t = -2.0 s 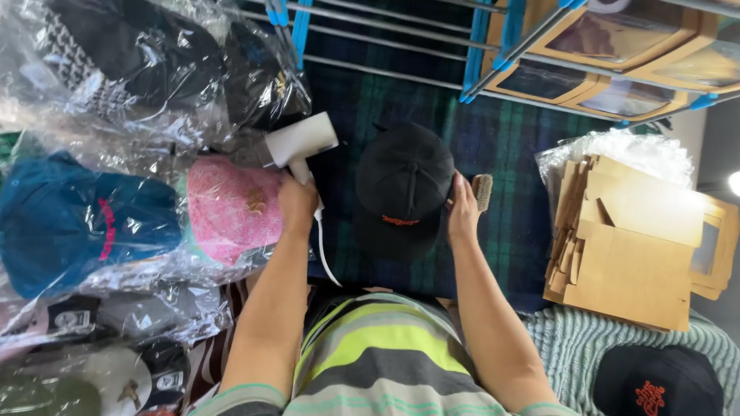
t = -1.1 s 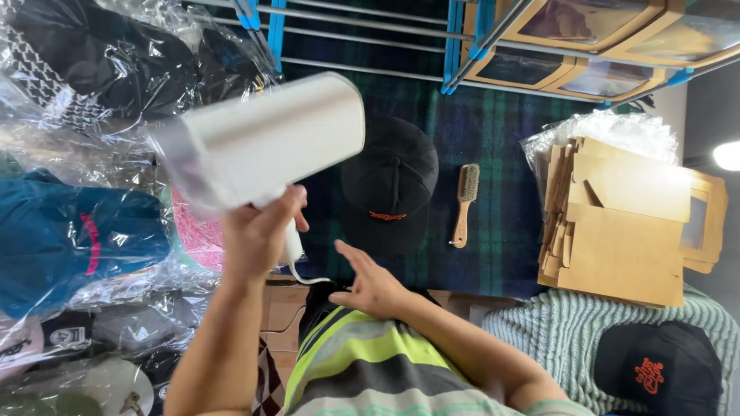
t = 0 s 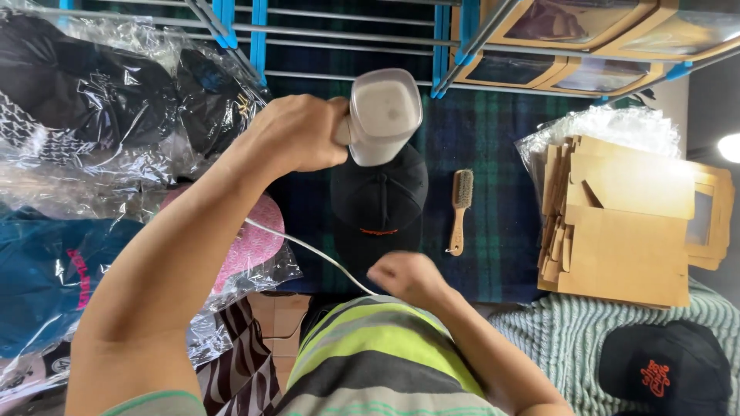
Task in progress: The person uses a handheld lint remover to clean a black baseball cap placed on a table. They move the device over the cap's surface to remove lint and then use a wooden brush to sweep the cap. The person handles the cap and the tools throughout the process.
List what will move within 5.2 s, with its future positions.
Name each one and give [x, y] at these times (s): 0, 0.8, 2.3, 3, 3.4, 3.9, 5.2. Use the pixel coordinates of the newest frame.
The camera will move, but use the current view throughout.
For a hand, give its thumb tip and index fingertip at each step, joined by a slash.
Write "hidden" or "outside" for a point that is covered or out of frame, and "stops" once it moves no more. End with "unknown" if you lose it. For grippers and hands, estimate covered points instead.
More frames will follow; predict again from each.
white handheld lint remover: [382, 118] [413, 123] [304, 128] [327, 122] [379, 121] [370, 74] [350, 149]
left hand: [338, 156]/[338, 125] [358, 145]/[362, 138] [294, 158]/[289, 154] [315, 155]/[294, 140] [341, 150]/[331, 136] [341, 99]/[336, 94] [324, 179]/[312, 166]
right hand: [370, 275]/[373, 273] [386, 191]/[428, 161] [399, 148]/[410, 136] [393, 170]/[419, 147] [386, 179]/[423, 153] [399, 162]/[420, 151] [389, 136]/[385, 131]

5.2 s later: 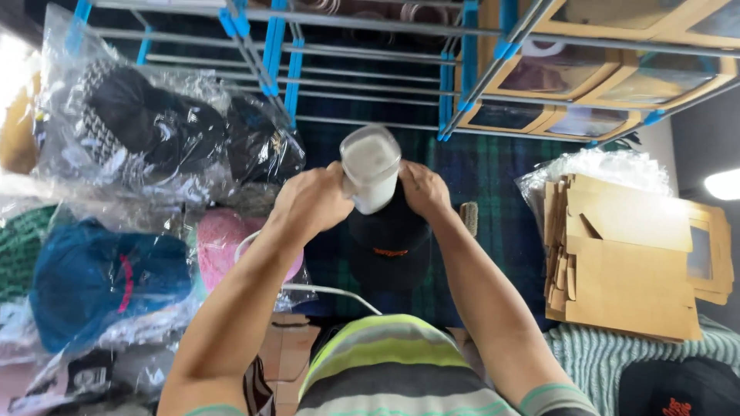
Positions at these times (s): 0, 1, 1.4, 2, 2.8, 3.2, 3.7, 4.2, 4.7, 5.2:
white handheld lint remover: [370, 169] [313, 194] [307, 250] [308, 223] [384, 154] [309, 209] [311, 223] [313, 214] [378, 161] [320, 164]
left hand: [347, 192]/[337, 184] [318, 229]/[303, 223] [311, 279]/[308, 278] [314, 254]/[306, 272] [354, 178]/[349, 170] [312, 242]/[306, 246] [317, 247]/[314, 250] [311, 246]/[305, 253] [354, 189]/[343, 184] [317, 190]/[310, 195]
right hand: [401, 166]/[398, 163] [392, 173]/[399, 159] [387, 174]/[392, 157] [426, 201]/[437, 180] [409, 189]/[411, 167] stops

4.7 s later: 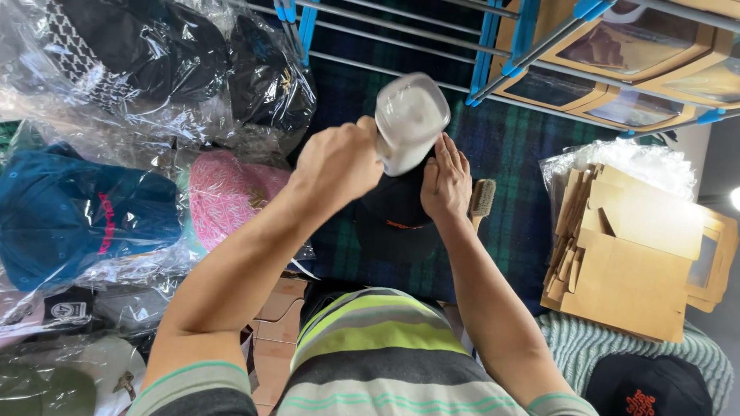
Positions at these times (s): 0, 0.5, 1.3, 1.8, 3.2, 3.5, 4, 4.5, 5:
white handheld lint remover: [408, 122] [336, 114] [396, 121] [342, 107] [488, 155] [485, 139] [487, 94] [510, 152] [489, 104]
left hand: [377, 152]/[364, 144] [330, 145]/[321, 149] [372, 152]/[358, 145] [335, 136]/[323, 138] [393, 127]/[396, 121] stops
right hand: [430, 159]/[436, 135] [432, 158]/[436, 132] [428, 158]/[435, 131] [430, 157]/[437, 129] [489, 202]/[496, 195] [494, 188]/[504, 150] [506, 129]/[506, 114] [516, 197]/[518, 177] [511, 130]/[504, 126]

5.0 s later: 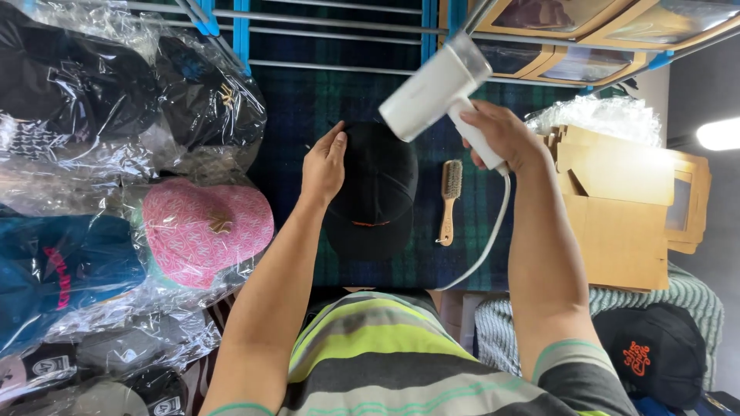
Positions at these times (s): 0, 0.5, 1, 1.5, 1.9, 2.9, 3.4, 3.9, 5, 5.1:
white handheld lint remover: [437, 90] [472, 177] [436, 146] [426, 139] [461, 119] [468, 161] [462, 187] [461, 210] [440, 94] [443, 100]
right hand: [463, 114]/[457, 110] [482, 211]/[476, 200] [436, 201]/[457, 162] [435, 193]/[449, 151] [473, 153]/[476, 142] [478, 190]/[468, 184] [468, 216]/[455, 217] [465, 242]/[451, 239] [461, 118]/[457, 115] [466, 119]/[458, 124]

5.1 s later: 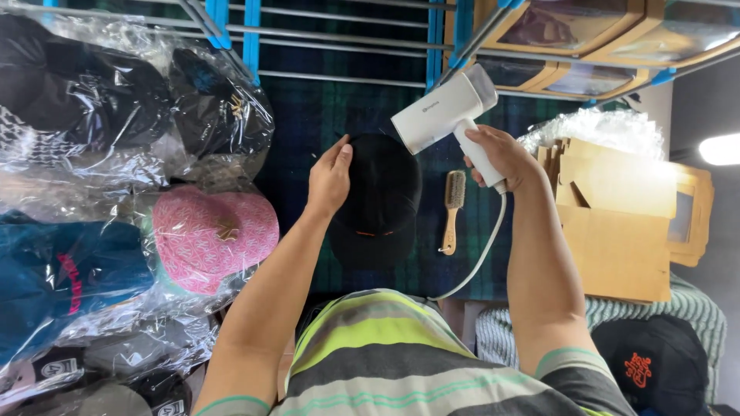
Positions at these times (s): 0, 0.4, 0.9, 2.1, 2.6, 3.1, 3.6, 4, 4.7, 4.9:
white handheld lint remover: [445, 112] [459, 157] [459, 174] [461, 186] [460, 245] [437, 249] [443, 258] [461, 185] [491, 242] [404, 233]
black baseball cap with orange lettering: [376, 200] [376, 200] [374, 198] [375, 200] [373, 207] [371, 214] [368, 220] stops
left hand: [347, 145]/[348, 136] [345, 146]/[346, 137] [347, 145]/[348, 139] [330, 156]/[335, 154] [340, 230]/[336, 219] [343, 229]/[342, 221] [340, 229]/[339, 221] [340, 229]/[339, 220] [385, 286]/[380, 259] [397, 288]/[369, 248]
right hand: [467, 131]/[460, 135] [481, 175]/[473, 187] [474, 197]/[464, 201] [473, 210]/[463, 214] [457, 283]/[464, 269] [434, 288]/[447, 270] [438, 292]/[449, 286] [462, 226]/[475, 207] [459, 282]/[486, 263] [404, 276]/[429, 251]

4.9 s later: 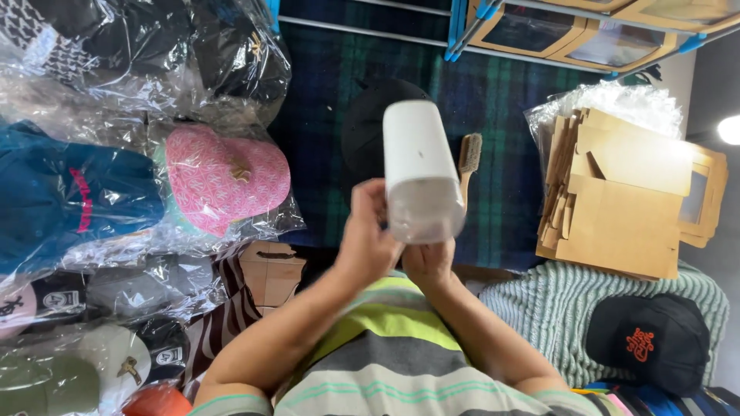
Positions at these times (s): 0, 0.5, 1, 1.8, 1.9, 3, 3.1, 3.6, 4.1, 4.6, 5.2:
white handheld lint remover: [421, 173] [290, 171] [352, 184] [342, 189] [334, 209] [327, 202] [327, 203] [343, 202] [352, 164] [316, 187] [331, 186]
left hand: [411, 226]/[385, 183] [314, 211]/[317, 216] [346, 217]/[337, 190] [352, 224]/[309, 184] [351, 237]/[308, 213] [347, 214]/[352, 224] [348, 215]/[353, 225] [360, 232]/[313, 201] [361, 198]/[335, 173] [335, 204]/[341, 216] [353, 191]/[351, 183]
right hand: [416, 221]/[443, 196] [386, 124]/[377, 106] [354, 83]/[367, 81] [372, 90]/[367, 76] [372, 89]/[367, 75] [373, 90]/[368, 75] [372, 90]/[367, 76] [373, 88]/[368, 75] [377, 85]/[368, 76] [375, 88]/[367, 78] [365, 256]/[365, 205]

